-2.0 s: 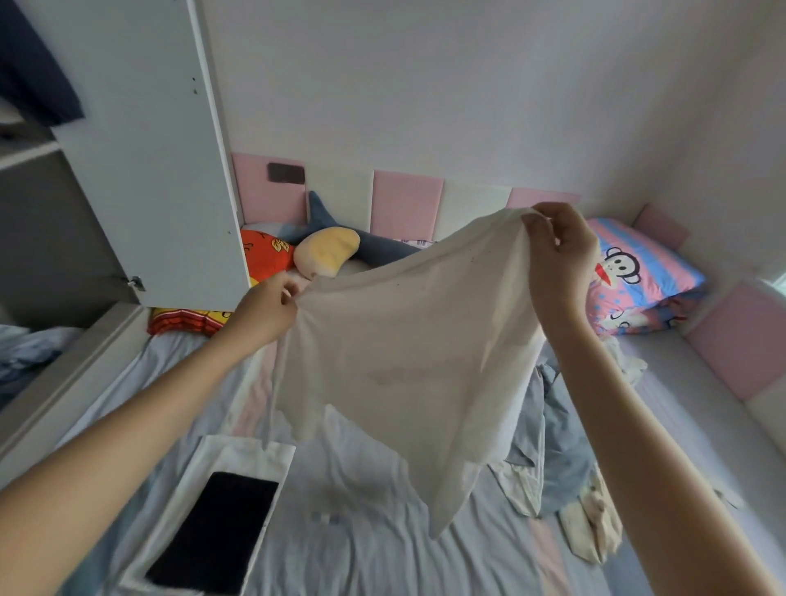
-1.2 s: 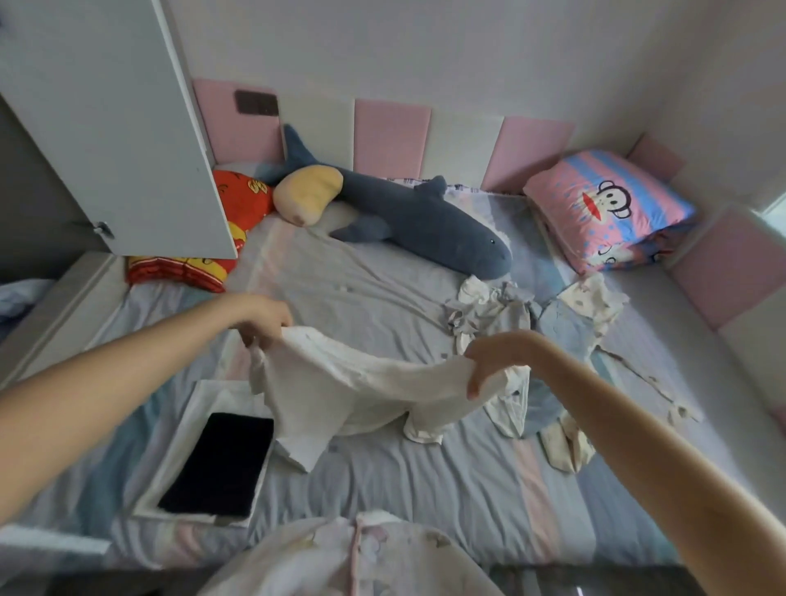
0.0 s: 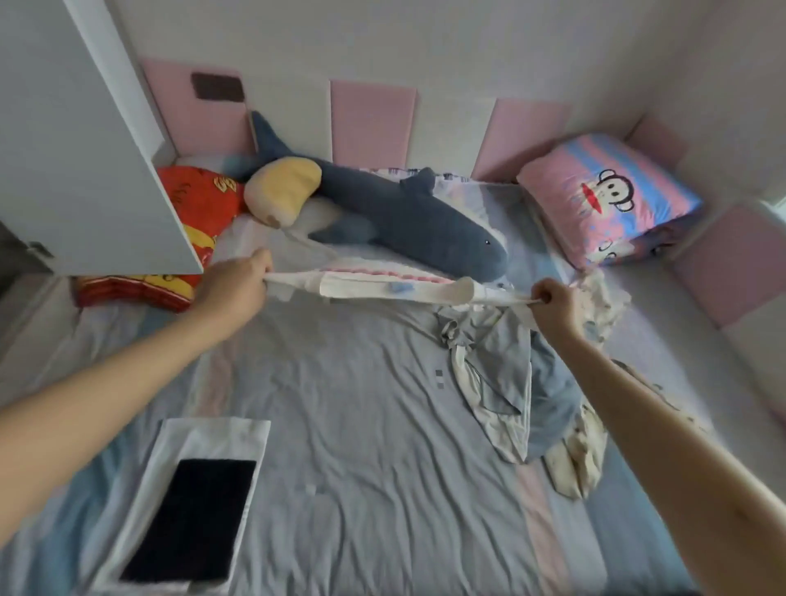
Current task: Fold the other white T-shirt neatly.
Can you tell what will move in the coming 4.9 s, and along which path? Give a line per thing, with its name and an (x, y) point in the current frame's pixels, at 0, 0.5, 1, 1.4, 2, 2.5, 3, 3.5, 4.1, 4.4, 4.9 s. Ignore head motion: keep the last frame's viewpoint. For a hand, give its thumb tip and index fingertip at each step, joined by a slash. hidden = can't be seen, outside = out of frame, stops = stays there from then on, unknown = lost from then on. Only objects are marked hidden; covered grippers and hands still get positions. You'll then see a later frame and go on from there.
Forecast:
white T-shirt with pink lettering: (393, 285) (357, 414) (357, 441) (360, 437) (373, 408) (371, 405) (371, 404) (373, 399) (371, 400) (353, 397) (337, 382)
left hand: (256, 276)/(261, 269) (264, 521)/(267, 528) (292, 559)/(294, 550) (351, 425)/(352, 393) (352, 346)/(345, 325) (350, 346)/(344, 327) (349, 346)/(344, 327) (350, 346)/(344, 327) (351, 345)/(347, 328) (314, 349)/(316, 334) (278, 324)/(277, 324)
right hand: (543, 306)/(530, 298) (466, 519)/(458, 523) (437, 541)/(433, 532) (371, 423)/(370, 400) (429, 335)/(437, 327) (429, 338)/(432, 333) (438, 339)/(433, 331) (431, 338)/(424, 323) (385, 346)/(389, 331) (367, 347)/(380, 332) (363, 347)/(376, 332)

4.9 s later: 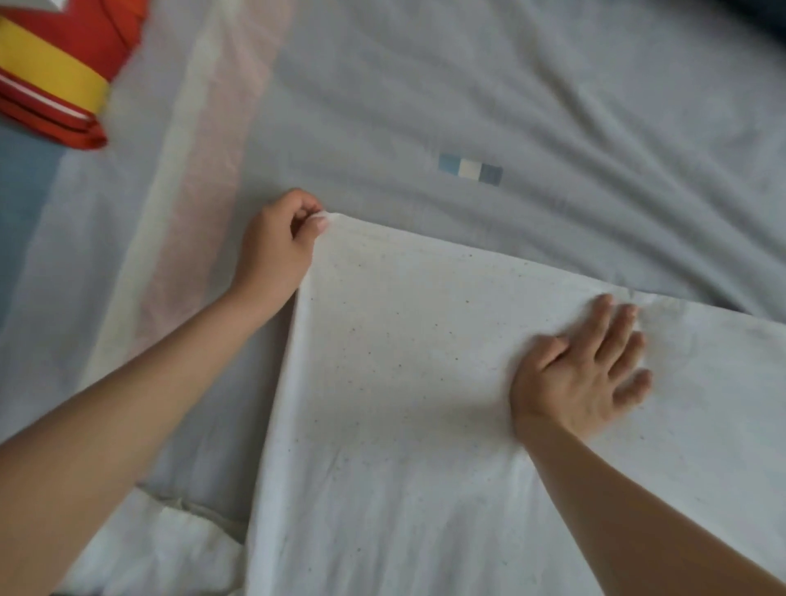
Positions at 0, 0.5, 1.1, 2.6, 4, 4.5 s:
white T-shirt with pink lettering: (467, 455) (471, 462) (498, 563) outside outside outside
left hand: (322, 217)/(320, 218) (399, 342)/(410, 277) (411, 583)/(425, 516) outside outside outside
right hand: (559, 342)/(612, 301) (562, 342)/(614, 300) (532, 491)/(545, 425) outside outside outside

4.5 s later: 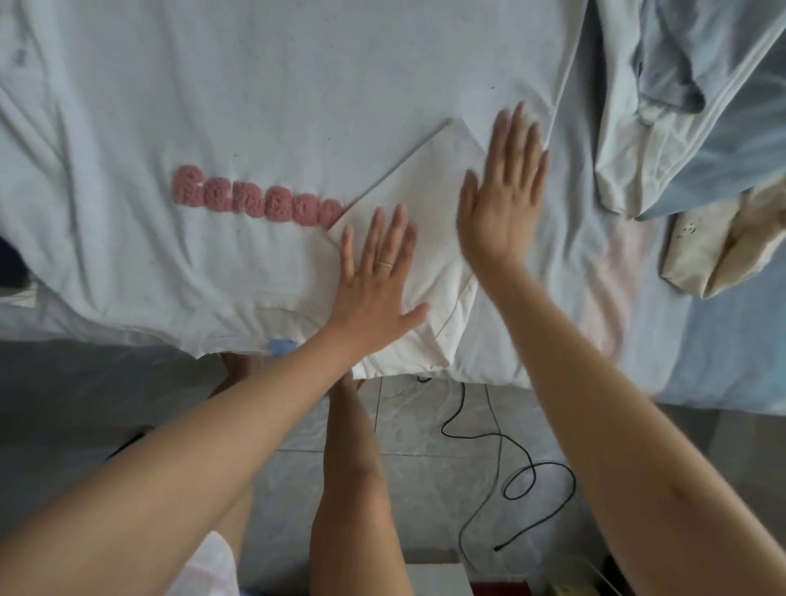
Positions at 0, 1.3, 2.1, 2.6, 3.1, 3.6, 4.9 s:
white T-shirt with pink lettering: (295, 135) (198, 65) (279, 78) (306, 94) (300, 106) (211, 78) (293, 118)
left hand: (428, 305)/(406, 222) outside (106, 101)/(108, 40) (142, 50)/(135, 49) (166, 302)/(143, 247) (63, 324)/(56, 329) (142, 338)/(161, 273)
right hand: (473, 171)/(509, 123) (94, 198)/(90, 131) (266, 203)/(279, 210) (298, 189)/(296, 181) (289, 207)/(325, 166) (92, 81)/(99, 14) (373, 381)/(364, 300)

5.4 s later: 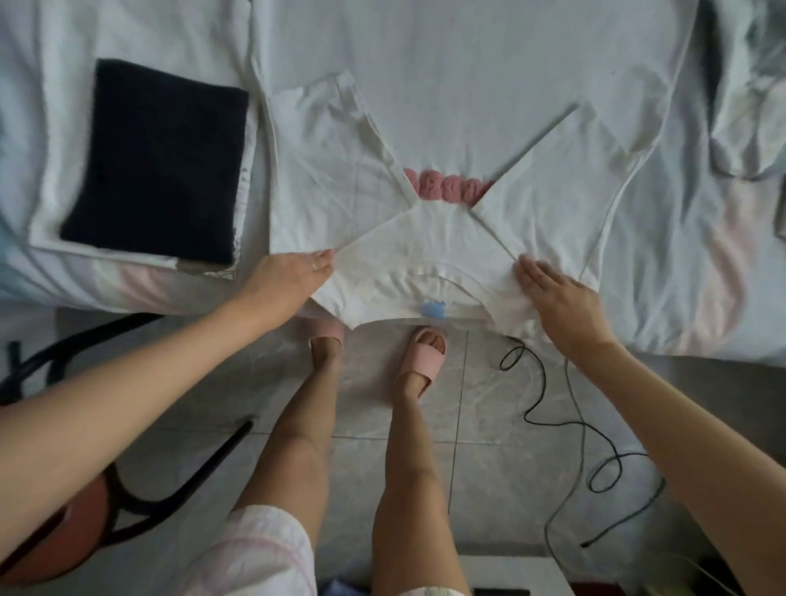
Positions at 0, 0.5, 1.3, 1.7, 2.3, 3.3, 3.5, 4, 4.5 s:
white T-shirt with pink lettering: (461, 129) (443, 230) (455, 172) (455, 165) (457, 145) (381, 131) (348, 110) (309, 108) (309, 31)
left hand: (283, 310)/(318, 286) (239, 389)/(260, 420) (340, 27)/(327, 45) (343, 13)/(328, 31) (389, 143)/(398, 93) (230, 204)/(207, 208) (240, 217)/(246, 208) (222, 198)/(228, 240) outside/(171, 10)
right hand: (555, 291)/(522, 260) (612, 409)/(569, 418) (604, 84)/(608, 99) (609, 62)/(604, 75) (494, 155)/(502, 105) (439, 169)/(428, 166) (266, 204)/(252, 169) (313, 247)/(306, 185) (478, 51)/outside

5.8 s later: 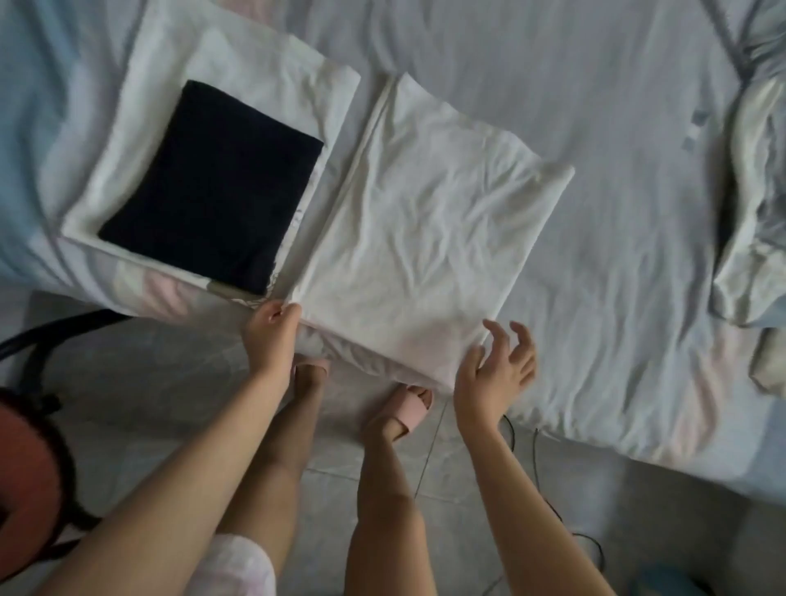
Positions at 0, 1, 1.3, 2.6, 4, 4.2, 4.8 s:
white T-shirt with pink lettering: (424, 227) (426, 236) (433, 231) (435, 83) (241, 152) (238, 160) (252, 165)
left hand: (297, 308)/(298, 319) (289, 300)/(290, 305) (290, 303)/(279, 290) outside (222, 252)/(159, 195) (230, 261)/(156, 191) (238, 266)/(150, 189)
right hand: (476, 341)/(481, 318) (384, 73)/(396, 59) (377, 231)/(365, 194) (518, 76)/(496, 34) (223, 148)/(218, 100) (262, 85)/(288, 28) (197, 44)/outside

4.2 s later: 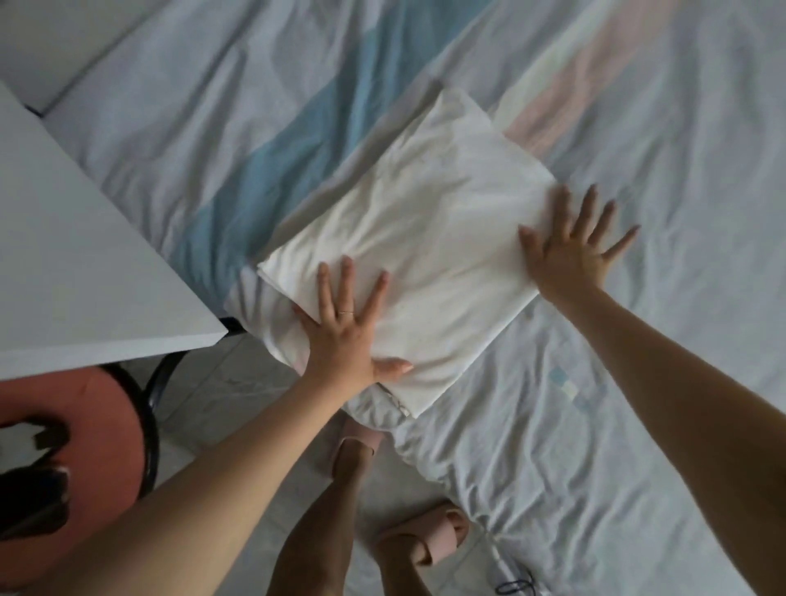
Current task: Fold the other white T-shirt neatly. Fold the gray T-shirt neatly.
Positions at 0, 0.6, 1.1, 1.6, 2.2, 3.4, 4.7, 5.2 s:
gray T-shirt: outside outside outside outside outside (553, 482) hidden hidden
left hand: (416, 365)/(379, 272) (413, 367)/(376, 269) (514, 460)/(482, 390) outside/(773, 479) outside (660, 578)/(706, 506) unknown
right hand: (517, 225)/(557, 188) (482, 174)/(500, 129) (628, 384)/(635, 343) outside outside (718, 566)/(713, 567) unknown

